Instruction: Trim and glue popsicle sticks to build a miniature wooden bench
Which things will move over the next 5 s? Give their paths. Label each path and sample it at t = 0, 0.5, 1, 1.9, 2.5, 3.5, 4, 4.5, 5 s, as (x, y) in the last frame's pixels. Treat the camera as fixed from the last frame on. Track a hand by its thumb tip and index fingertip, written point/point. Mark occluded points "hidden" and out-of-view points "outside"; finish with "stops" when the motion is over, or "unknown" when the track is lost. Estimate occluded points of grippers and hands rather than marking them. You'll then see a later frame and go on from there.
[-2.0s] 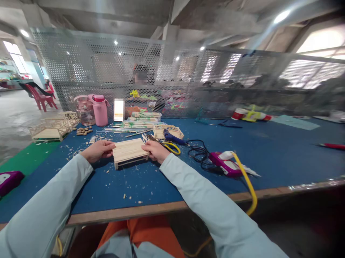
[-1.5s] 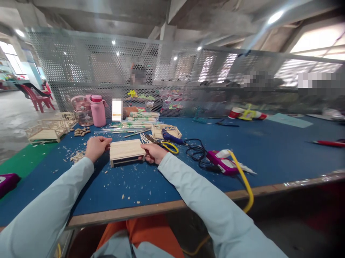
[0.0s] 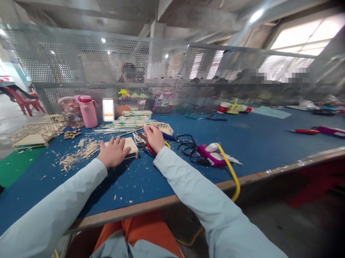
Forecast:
miniature wooden stick bench: (127, 148) (125, 154) (121, 150) (126, 146) (126, 142) (126, 136) (124, 133) (122, 129) (116, 130)
left hand: (129, 147)/(126, 140) (127, 149)/(126, 138) (113, 134)/(112, 128) (108, 137)/(108, 142) (103, 134)/(110, 136) (110, 135)/(110, 141) (101, 132)/(104, 141) (127, 148)/(127, 146) (124, 147)/(125, 143)
right hand: (143, 127)/(140, 130) (113, 139)/(119, 135) (131, 127)/(132, 122) (136, 137)/(138, 141) (135, 137)/(135, 143) (137, 136)/(137, 141) (136, 136)/(133, 140) (134, 136)/(130, 138) (132, 136)/(126, 138)

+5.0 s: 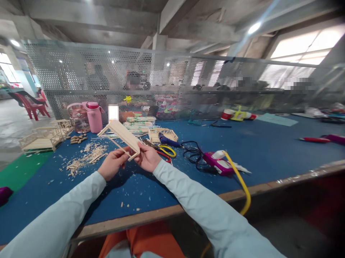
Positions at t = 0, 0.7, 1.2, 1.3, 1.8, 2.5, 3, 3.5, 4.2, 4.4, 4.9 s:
miniature wooden stick bench: (123, 137) (131, 140) (125, 157) (125, 157) (121, 158) (124, 158) stops
thin wooden stick: hidden hidden hidden hidden hidden (133, 142) (124, 145) (125, 148) stops
left hand: (131, 154)/(131, 150) (106, 138)/(105, 141) (116, 147)/(112, 147) (117, 151)/(114, 148) (114, 151)/(109, 153) (111, 149)/(113, 152) (112, 146)/(111, 147) (115, 149)/(114, 152) (116, 149)/(114, 152) (116, 150)/(114, 151) (113, 146)/(113, 150)
right hand: (137, 143)/(132, 144) (143, 141)/(141, 143) (155, 148)/(159, 147) (159, 156)/(162, 151) (149, 148)/(147, 146) (139, 130)/(142, 132) (134, 137)/(137, 139) (137, 145)/(135, 146) (137, 146)/(134, 146) (140, 145)/(134, 145) (136, 145)/(135, 147)

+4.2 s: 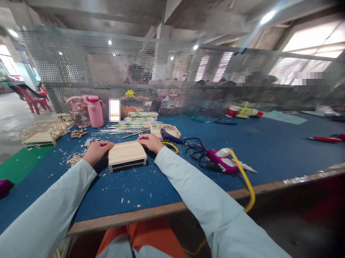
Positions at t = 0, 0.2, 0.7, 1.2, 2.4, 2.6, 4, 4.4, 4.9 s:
miniature wooden stick bench: (127, 155) (127, 155) (127, 155) (125, 153) (113, 150) (110, 149) (118, 156) (119, 155) (108, 152)
thin wooden stick: (126, 143) (126, 143) (124, 144) hidden (144, 166) stops
thin wooden stick: hidden hidden hidden hidden hidden hidden (159, 150) (169, 151) (144, 161)
red-handled scissors: (159, 150) (159, 150) (159, 150) (159, 150) (159, 150) (159, 150) (184, 174) (183, 163) (183, 163)
yellow-handled scissors: (170, 146) (170, 146) (170, 146) (170, 146) (170, 146) (161, 144) (192, 176) (185, 159) (193, 158)
right hand: (139, 142)/(136, 141) (142, 141)/(136, 141) (137, 140)/(137, 143) (148, 126)/(149, 128) (159, 131)/(159, 131) (168, 151)/(164, 146) (166, 154)/(161, 149) (192, 155)/(173, 148) (151, 167)/(155, 170)

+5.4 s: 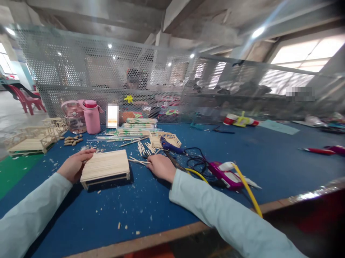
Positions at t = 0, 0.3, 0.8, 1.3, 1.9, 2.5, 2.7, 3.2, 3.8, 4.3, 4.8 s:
miniature wooden stick bench: (106, 168) (131, 175) (132, 178) stops
thin wooden stick: (141, 161) (134, 147) (128, 159) stops
left hand: (95, 156)/(96, 151) (117, 161)/(117, 157) (111, 159)/(113, 160) (115, 159)/(115, 161) (117, 162)/(115, 162) (117, 162)/(114, 162) (115, 160)/(114, 161) (113, 160)/(113, 162) (112, 160)/(113, 163) (114, 159)/(113, 164) (116, 150)/(117, 142)
right hand: (147, 163)/(150, 165) (149, 153)/(148, 155) (147, 157)/(143, 158) (147, 155)/(145, 157) (146, 155)/(143, 157) (147, 157)/(142, 157) (147, 156)/(142, 157) (146, 156)/(142, 157) (146, 156)/(142, 157) (146, 156)/(143, 158) (144, 155)/(141, 156)

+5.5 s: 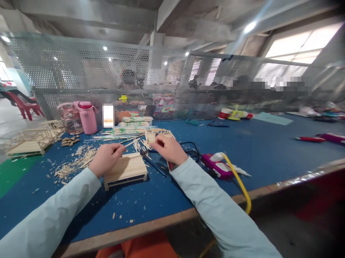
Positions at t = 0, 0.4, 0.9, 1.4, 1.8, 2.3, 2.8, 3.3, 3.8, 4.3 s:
thin wooden stick: (129, 144) (127, 141) (123, 134) (138, 150) (114, 130) (124, 135) (124, 136) (123, 135) (120, 141) (128, 140)
dark blue-handled cutting pliers: (153, 163) (155, 153) (137, 119) (137, 126) (134, 142) (129, 148) (129, 149) (127, 148) (154, 134) (150, 154)
left hand: (124, 148)/(125, 154) (121, 146)/(123, 150) (118, 141)/(122, 149) (132, 154)/(131, 165) (111, 137)/(114, 144) (117, 143)/(121, 149) (118, 143)/(121, 152) (117, 142)/(116, 156) (113, 140)/(120, 141) (121, 153)/(125, 142)
right hand: (148, 147)/(152, 149) (154, 148)/(155, 153) (146, 131)/(151, 141) (138, 153)/(130, 145) (148, 158)/(132, 136) (142, 162)/(127, 142) (140, 162)/(128, 139) (141, 156)/(130, 136) (155, 148)/(145, 141) (148, 156)/(148, 145)

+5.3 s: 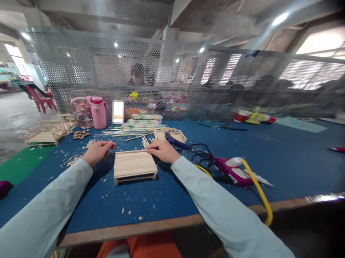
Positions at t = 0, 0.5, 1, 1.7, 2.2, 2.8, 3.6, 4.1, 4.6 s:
thin wooden stick: (131, 151) (132, 151) (132, 151) (132, 151) (132, 151) (132, 151) (136, 141) stops
yellow-handled scissors: (203, 170) (203, 170) (203, 170) (203, 170) (203, 170) (203, 170) (203, 170) (194, 166) (187, 162)
left hand: (116, 140)/(116, 146) (120, 151)/(118, 152) (120, 153)/(118, 154) (119, 154)/(118, 156) (120, 155)/(118, 154) (119, 152)/(117, 153) (114, 143)/(114, 134) (131, 140)/(133, 139) (129, 146)/(132, 144)
right hand: (147, 150)/(144, 150) (147, 150)/(145, 150) (147, 150)/(144, 150) (145, 149)/(144, 150) (148, 149)/(146, 149) (147, 149)/(146, 150) (152, 141)/(149, 144) (162, 147)/(163, 147) (187, 171)/(186, 163)

